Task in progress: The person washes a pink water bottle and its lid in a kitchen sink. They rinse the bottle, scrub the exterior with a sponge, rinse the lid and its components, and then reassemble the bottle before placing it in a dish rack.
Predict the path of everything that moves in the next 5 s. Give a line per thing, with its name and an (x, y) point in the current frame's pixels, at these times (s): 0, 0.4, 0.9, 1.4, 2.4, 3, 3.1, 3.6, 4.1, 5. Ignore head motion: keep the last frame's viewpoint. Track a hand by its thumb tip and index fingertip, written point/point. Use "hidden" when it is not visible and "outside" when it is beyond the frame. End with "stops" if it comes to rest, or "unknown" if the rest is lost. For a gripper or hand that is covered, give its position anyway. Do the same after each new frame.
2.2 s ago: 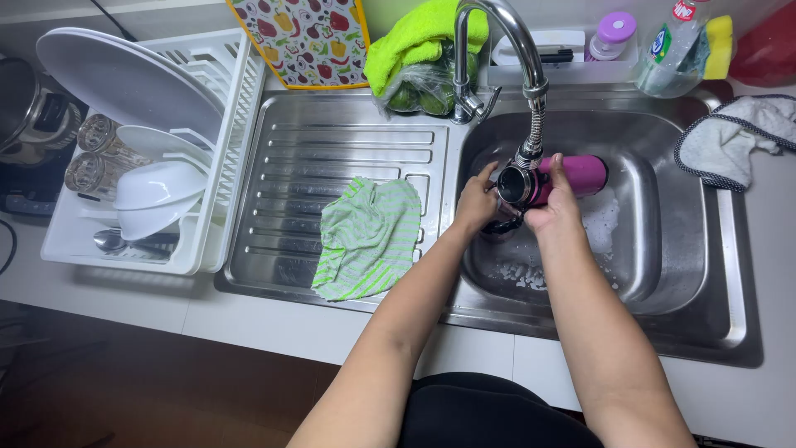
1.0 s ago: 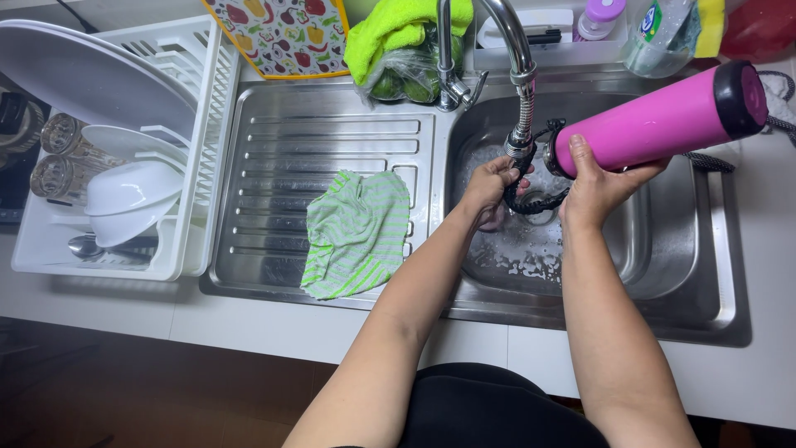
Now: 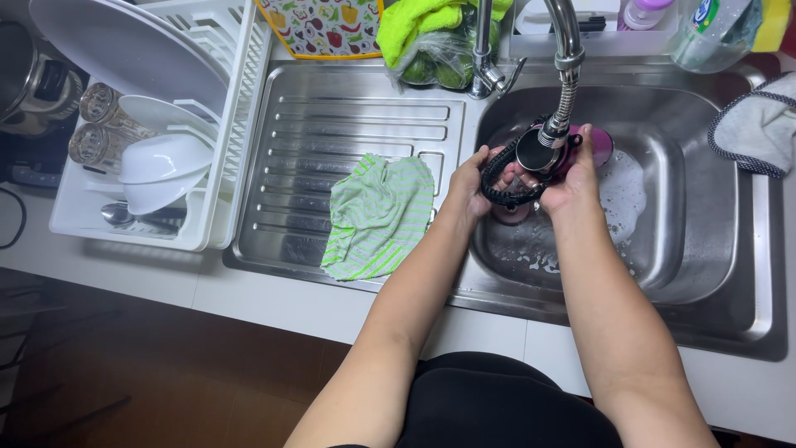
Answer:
pink water bottle: (566, 151) (561, 152) (555, 152) (553, 158) (625, 161) (576, 196) (567, 188) (545, 149) (593, 131) (578, 165)
left hand: (483, 146)/(503, 150) (478, 151)/(501, 149) (480, 151)/(500, 149) (511, 143)/(508, 135) (544, 114)/(558, 129) (604, 112)/(589, 126) (588, 85)/(581, 118) (544, 159)/(523, 117) (515, 136)/(533, 143) (538, 168)/(554, 144)
right hand: (595, 124)/(553, 130) (599, 128)/(553, 128) (594, 125)/(548, 132) (587, 131)/(544, 137) (666, 179)/(686, 148) (571, 216)/(575, 195) (552, 214)/(562, 185) (529, 171)/(538, 144) (571, 144)/(599, 125) (546, 184)/(599, 142)

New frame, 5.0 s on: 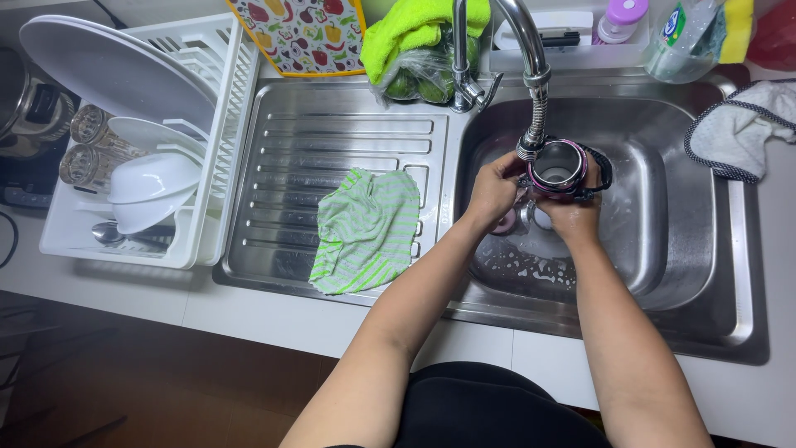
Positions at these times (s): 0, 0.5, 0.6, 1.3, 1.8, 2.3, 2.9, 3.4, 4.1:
pink water bottle: (558, 173) (536, 171) (535, 170) (534, 195) (542, 203) (536, 192) (550, 195) (573, 210) (539, 206)
left hand: (521, 178)/(535, 153) (496, 190)/(512, 151) (494, 191)/(511, 152) (527, 154)/(544, 120) (557, 162)/(546, 139) (515, 182)/(517, 136) (543, 152)/(550, 144) (568, 141)/(559, 141) (538, 149)/(540, 133)
right hand: (529, 192)/(577, 150) (516, 182)/(554, 137) (516, 178)/(550, 136) (526, 201)/(536, 161) (527, 193)/(595, 124) (509, 197)/(539, 144) (577, 158)/(565, 154) (595, 164)/(550, 158) (562, 175)/(558, 154)

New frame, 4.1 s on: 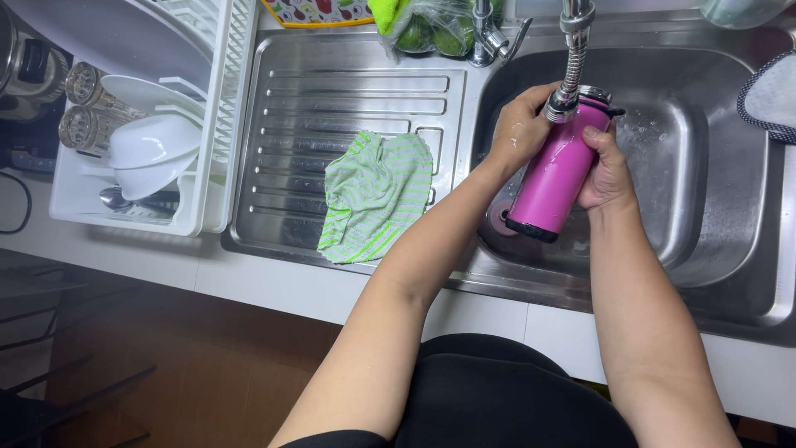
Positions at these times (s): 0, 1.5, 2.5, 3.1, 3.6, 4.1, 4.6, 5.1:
pink water bottle: (560, 167) (550, 99) (550, 97) (550, 144) (576, 117) (573, 109) (536, 108) (536, 112)
yellow and green sponge: outside outside outside outside outside outside (572, 157) (578, 158)
left hand: (562, 102)/(566, 84) (570, 129)/(554, 106) (564, 128)/(554, 104) (554, 169)/(549, 139) (574, 128)/(580, 125) (561, 110)/(579, 120) (546, 123)/(541, 115) (550, 123)/(545, 116)
right hand: (588, 132)/(585, 108) (608, 115)/(596, 114) (556, 166)/(571, 112) (612, 94)/(643, 65) outside outside (541, 177)/(552, 164) (561, 161)/(571, 154)

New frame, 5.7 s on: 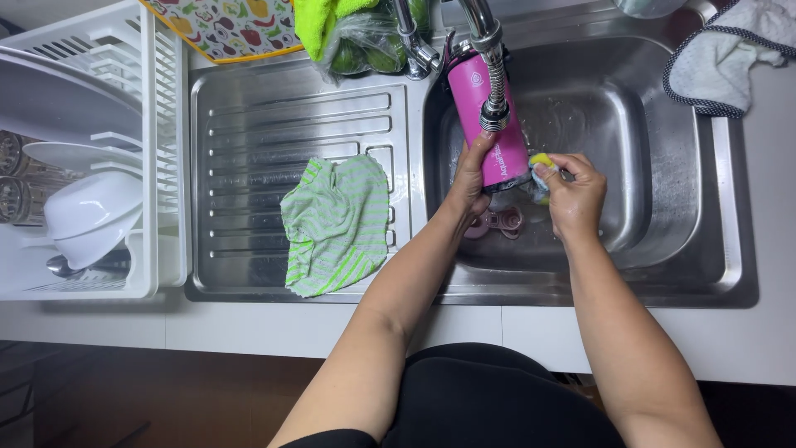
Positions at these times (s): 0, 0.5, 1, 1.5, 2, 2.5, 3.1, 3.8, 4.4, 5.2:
pink water bottle: (486, 121) (487, 122) (487, 120) (488, 124) (492, 123) (499, 120) (507, 125) (541, 117) (522, 132) (514, 136)
yellow and green sponge: (542, 175) (528, 173) (540, 171) (546, 169) (550, 170) (547, 175) (536, 162) (558, 188) (540, 163) (539, 150)
left hand: (489, 132)/(496, 120) (496, 135)/(491, 121) (494, 129)/(494, 119) (486, 134)/(504, 129) (489, 133)/(504, 129) (489, 133)/(504, 130) (493, 137)/(509, 134) (517, 135)/(531, 134) (507, 131)/(525, 140) (493, 136)/(514, 147)
right hand: (536, 167)/(543, 158) (519, 176)/(523, 168) (527, 168)/(535, 161) (535, 162)/(543, 158) (539, 163)/(547, 158) (535, 168)/(541, 161) (520, 167)/(521, 157) (560, 174)/(559, 169) (529, 160)/(540, 149) (530, 143)/(543, 144)

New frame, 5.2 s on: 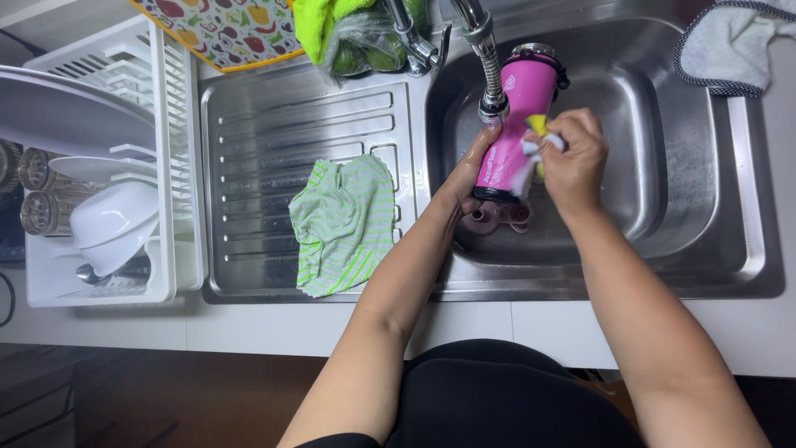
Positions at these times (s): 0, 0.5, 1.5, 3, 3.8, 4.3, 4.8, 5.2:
pink water bottle: (516, 127) (489, 106) (522, 120) (505, 156) (486, 147) (494, 140) (505, 136) (501, 130)
yellow and green sponge: (539, 141) (484, 151) (551, 157) (530, 108) (510, 139) (493, 178) (565, 167) (521, 170)
left hand: (494, 127)/(517, 138) (475, 111)/(488, 111) (496, 121)/(523, 131) (521, 168)/(498, 138) (472, 139)/(493, 144) (469, 135)/(497, 140) (479, 129)/(511, 138) (486, 127)/(503, 119)
right hand: (531, 133)/(544, 134) (482, 154)/(481, 140) (555, 134)/(554, 127) (520, 106)/(533, 99) (500, 142)/(506, 130) (483, 190)/(479, 172) (562, 154)/(572, 144) (512, 179)/(513, 157)

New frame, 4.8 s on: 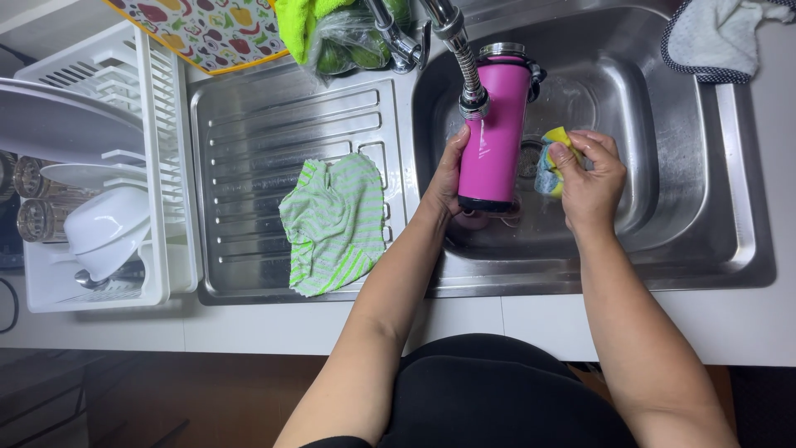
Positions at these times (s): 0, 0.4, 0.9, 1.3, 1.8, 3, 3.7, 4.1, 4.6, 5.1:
pink water bottle: (494, 132) (489, 125) (527, 101) (515, 93) (463, 125) (494, 163) (507, 171) (519, 150) (482, 177) (485, 192)
yellow and green sponge: (555, 162) (509, 166) (656, 3) outside stops
left hand: (466, 126)/(500, 133) (473, 123)/(492, 114) (530, 107)/(528, 107) (513, 94)/(517, 89) (450, 104)/(454, 97) (456, 148)/(447, 99) (462, 111)/(468, 99) (470, 101)/(489, 97) (446, 26)/(366, 26) (438, 34)/(369, 24)
right hand: (552, 148)/(562, 138) (501, 176)/(500, 153) (672, 5)/outside outside (495, 85)/(466, 93) (457, 151)/(487, 98) (464, 152)/(483, 110) (486, 152)/(501, 95) (451, 170)/(467, 121) (468, 145)/(478, 98)

